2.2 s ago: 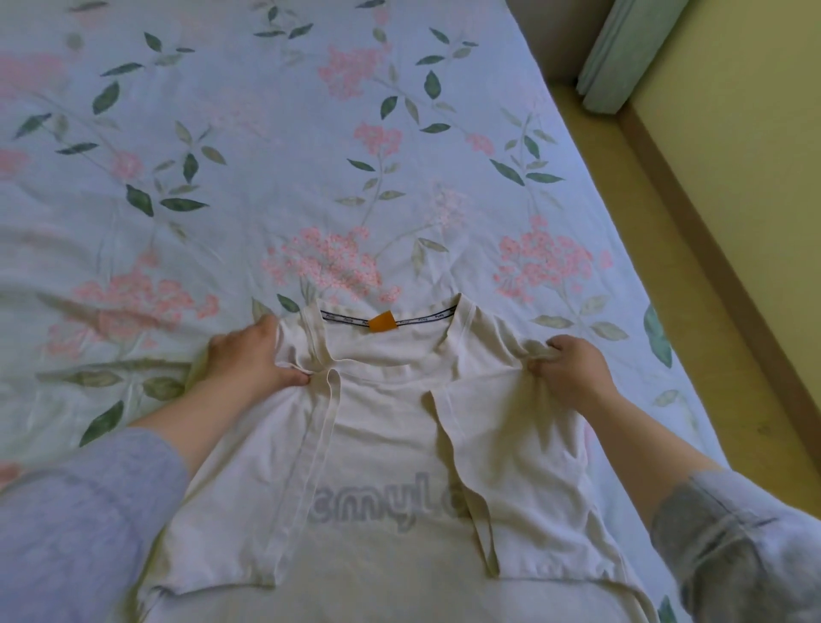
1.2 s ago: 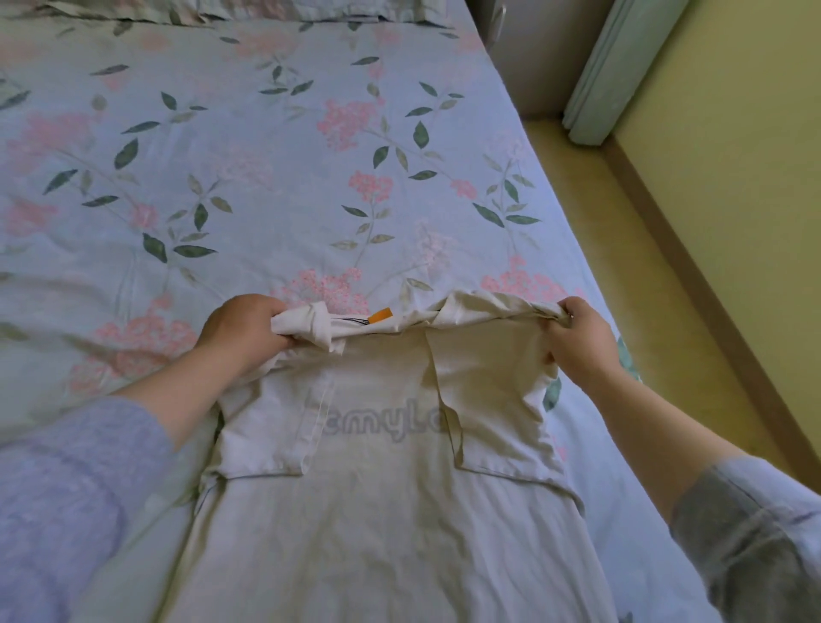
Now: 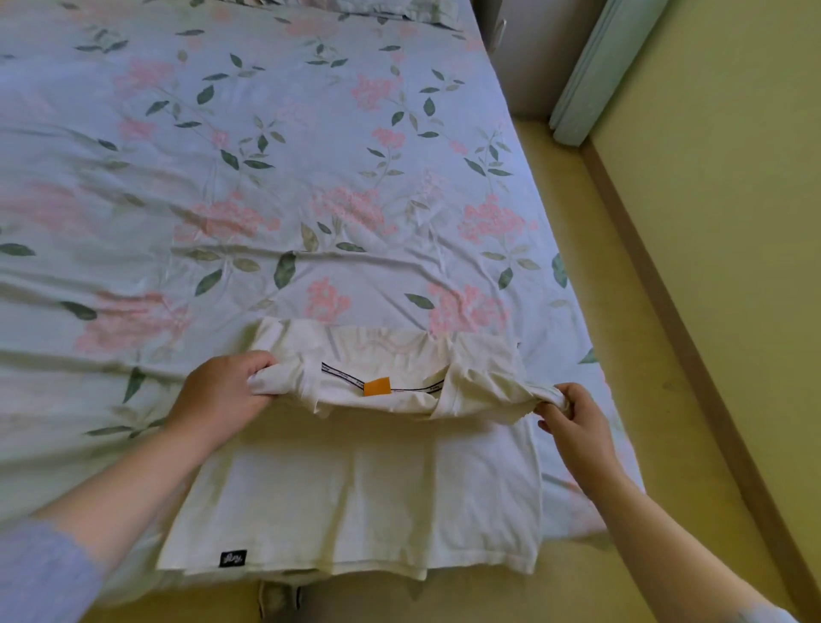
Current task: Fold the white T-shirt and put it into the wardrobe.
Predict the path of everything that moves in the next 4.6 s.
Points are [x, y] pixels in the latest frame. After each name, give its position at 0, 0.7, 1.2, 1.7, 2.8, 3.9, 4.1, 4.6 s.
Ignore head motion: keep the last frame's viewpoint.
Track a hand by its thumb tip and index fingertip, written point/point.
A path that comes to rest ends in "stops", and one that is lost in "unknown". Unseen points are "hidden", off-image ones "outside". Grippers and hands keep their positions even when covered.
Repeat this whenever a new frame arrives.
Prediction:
white T-shirt: [372, 443] [372, 462] [372, 455] [372, 459] [376, 488] [378, 447] [380, 445] [363, 452]
left hand: [272, 391]/[276, 384] [322, 486]/[317, 491] [330, 480]/[323, 477] [332, 546]/[339, 516] [340, 397]/[341, 372] [277, 342]/[272, 345] [257, 334]/[260, 338] [281, 345]/[272, 346]
right hand: [540, 406]/[541, 402] [506, 471]/[512, 485] [525, 485]/[523, 493] [459, 532]/[471, 491] [465, 415]/[465, 398] [490, 365]/[489, 369] [478, 364]/[477, 363] [468, 371]/[474, 378]

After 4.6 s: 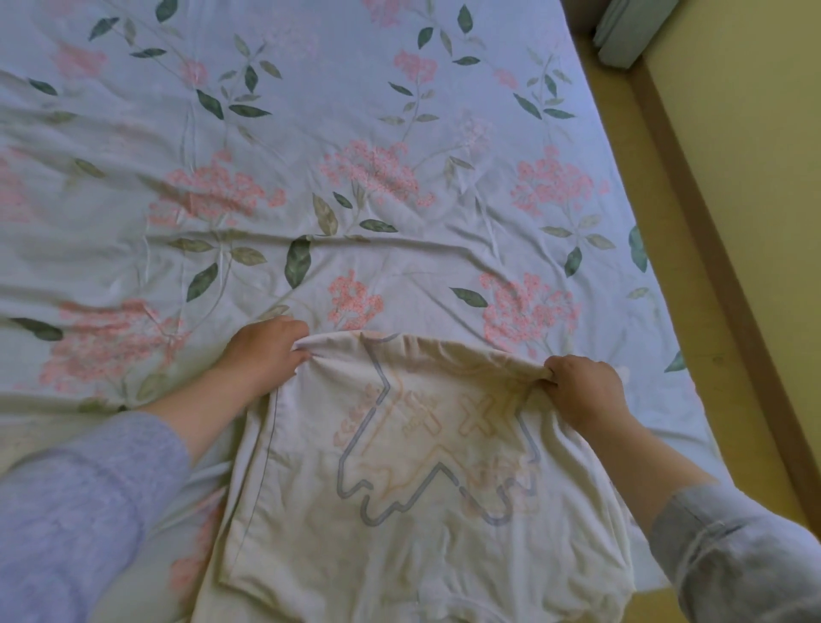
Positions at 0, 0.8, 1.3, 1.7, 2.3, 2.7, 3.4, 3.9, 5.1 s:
white T-shirt: [423, 482] [474, 580] [439, 591] [438, 590] [458, 564] [499, 566] [487, 578] [408, 563] [405, 555]
left hand: [310, 344]/[298, 345] [226, 607]/[252, 587] [302, 611]/[278, 587] [420, 516]/[413, 483] [443, 492]/[424, 465] [478, 479]/[461, 479] [366, 482]/[357, 483] [354, 470]/[343, 461] [345, 521]/[312, 562]
right hand: [546, 372]/[555, 382] outside [609, 618]/[602, 612] [628, 507]/[630, 506] [625, 486]/[631, 491] [694, 501]/[687, 506] [597, 491]/[643, 534] [426, 498]/[449, 515] [462, 562]/[443, 552]

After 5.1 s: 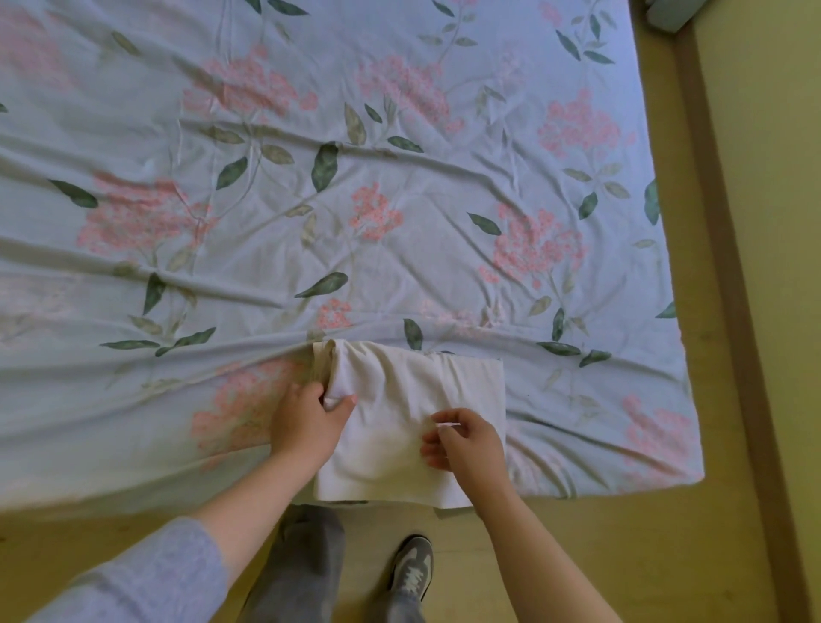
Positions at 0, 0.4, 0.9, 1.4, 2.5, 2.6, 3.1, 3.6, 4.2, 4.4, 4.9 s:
left hand: [351, 392]/[322, 416] [350, 390]/[335, 394] [311, 379]/[308, 394] [308, 368]/[313, 380] unknown
right hand: [448, 435]/[433, 425] [465, 437]/[451, 426] [469, 414]/[493, 407] [495, 397]/[495, 421] unknown

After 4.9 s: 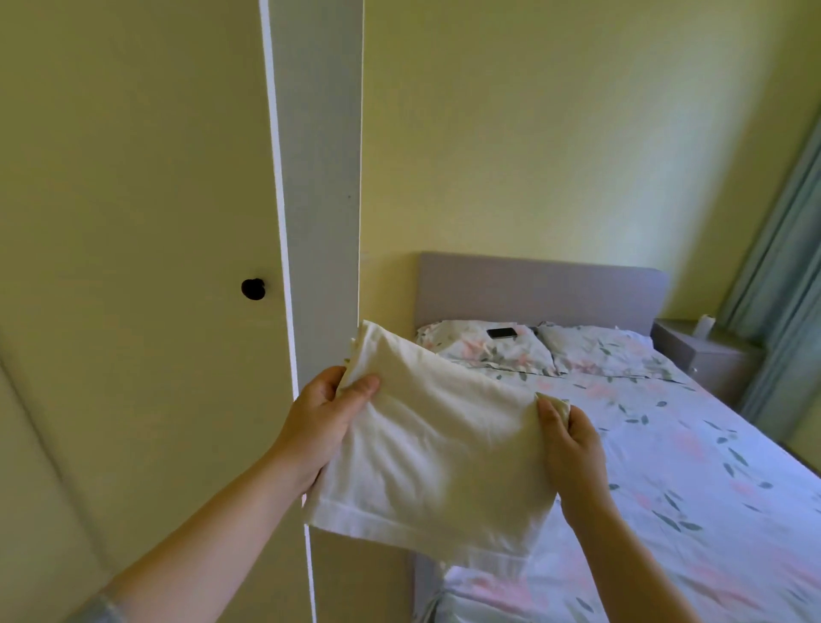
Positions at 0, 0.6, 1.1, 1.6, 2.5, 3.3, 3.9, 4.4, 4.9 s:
white T-shirt: [439, 456] [437, 364] [399, 321] [341, 271] [241, 154] [179, 130] [195, 115] [207, 98] [202, 89]
left hand: [373, 376]/[376, 381] [390, 288]/[388, 305] [360, 260]/[358, 273] [312, 225]/[309, 238] [171, 118]/[171, 129] [114, 82]/[106, 86] [135, 91]/[123, 110] [112, 60]/[99, 57] [74, 63]/[42, 55]
right hand: [543, 399]/[538, 421] [496, 289]/[504, 305] [444, 250]/[449, 265] [376, 221]/[382, 233] [247, 125]/[244, 134] [156, 110]/[137, 110] [164, 79]/[155, 83] [160, 66]/[160, 74] [123, 66]/[127, 68]

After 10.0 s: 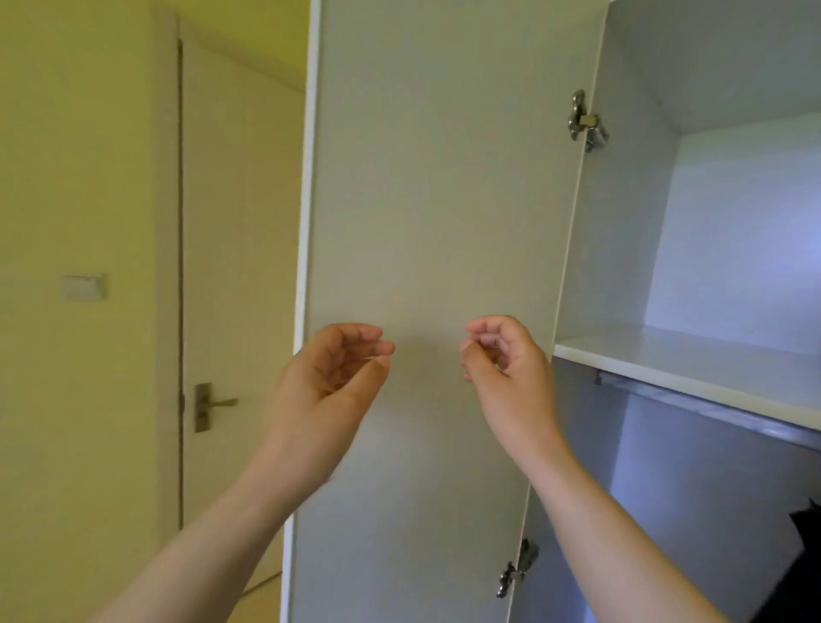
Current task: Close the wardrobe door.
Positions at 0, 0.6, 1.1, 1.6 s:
white wardrobe door with black knob: [430, 308] [381, 291] [418, 311] [563, 354]
left hand: [382, 358]/[384, 336] [293, 342]/[278, 330] [374, 364]/[355, 425] [704, 499]/[612, 381]
right hand: [467, 342]/[466, 332] [409, 321]/[407, 309] [497, 345]/[500, 334] outside

